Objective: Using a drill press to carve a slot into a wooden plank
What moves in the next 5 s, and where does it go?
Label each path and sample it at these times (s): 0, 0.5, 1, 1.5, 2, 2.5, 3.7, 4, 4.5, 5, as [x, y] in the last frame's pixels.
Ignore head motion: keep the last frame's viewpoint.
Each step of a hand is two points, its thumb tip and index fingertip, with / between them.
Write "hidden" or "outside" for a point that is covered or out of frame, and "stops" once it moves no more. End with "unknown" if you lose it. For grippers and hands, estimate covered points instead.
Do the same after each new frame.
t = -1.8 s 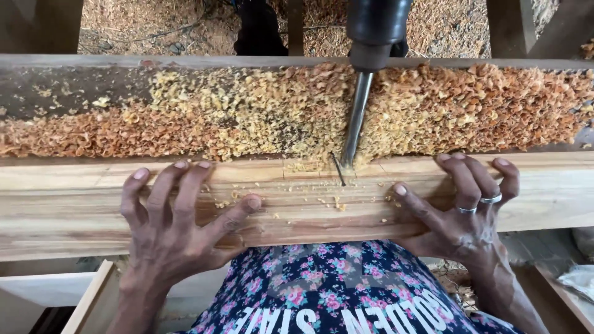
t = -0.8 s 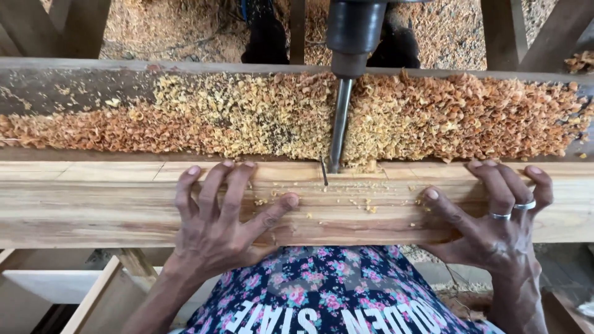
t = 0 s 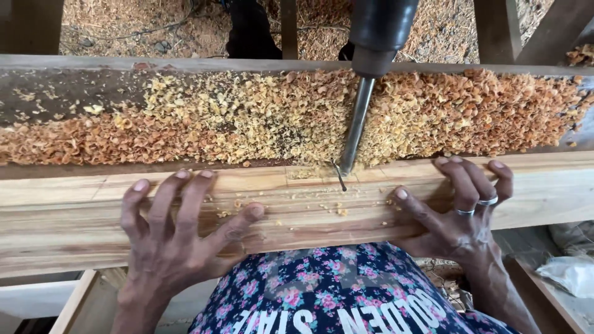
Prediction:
long light wooden plank: [323, 206] [340, 204] [365, 200] [320, 201] [329, 204] [362, 204] [354, 198] [351, 197] [339, 199] [324, 197]
left hand: [265, 240]/[255, 201] [284, 236]/[270, 194] [304, 235]/[303, 195] [260, 233]/[249, 194] [274, 234]/[261, 193] [305, 236]/[300, 195] [295, 232]/[294, 189] [292, 235]/[289, 188] [283, 239]/[276, 187] [266, 228]/[255, 183]
right hand: [395, 216]/[398, 188] [404, 238]/[415, 184] [424, 220]/[436, 183] [389, 214]/[395, 181] [392, 238]/[406, 182] [423, 216]/[434, 182] [419, 212]/[429, 178] [416, 212]/[425, 178] [398, 228]/[415, 177] [384, 232]/[401, 174]

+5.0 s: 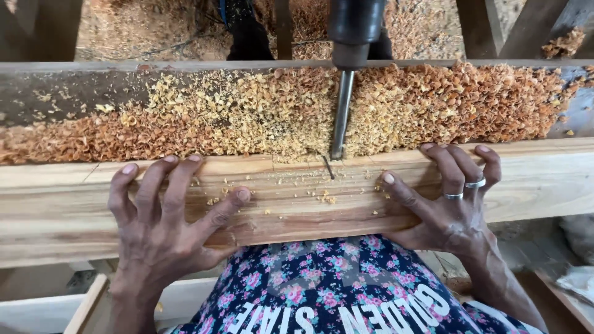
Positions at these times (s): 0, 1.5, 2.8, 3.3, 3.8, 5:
long light wooden plank: [311, 198] [296, 196] [337, 194] [317, 193] [293, 197] [290, 194]
left hand: [256, 230]/[243, 185] [244, 233]/[230, 184] [285, 227]/[277, 184] [267, 218]/[247, 183] [241, 231]/[220, 186] [238, 230]/[227, 186]
right hand: [372, 232]/[385, 174] [355, 230]/[369, 174] [397, 221]/[411, 171] [383, 211]/[394, 175] [351, 231]/[365, 175] [351, 230]/[361, 175]

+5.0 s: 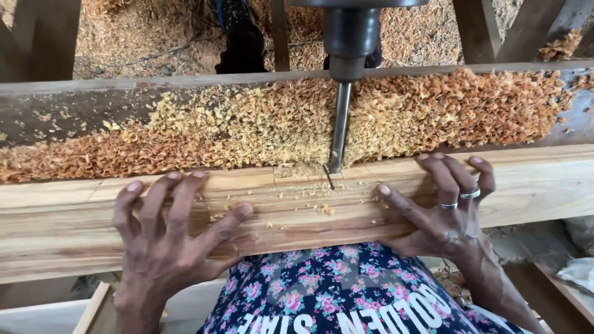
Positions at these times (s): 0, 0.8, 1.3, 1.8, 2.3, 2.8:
long light wooden plank: [311, 206] [330, 203] [348, 204] [312, 203] [308, 224] [300, 232]
left hand: [259, 244]/[248, 200] [255, 212]/[225, 171] [300, 239]/[291, 193] [255, 238]/[239, 195] [258, 261]/[246, 217] [205, 241]/[206, 232]
right hand: [373, 240]/[383, 184] [412, 197]/[413, 190] [407, 223]/[422, 179] [383, 192]/[382, 182] [365, 249]/[379, 202] [450, 226]/[498, 229]

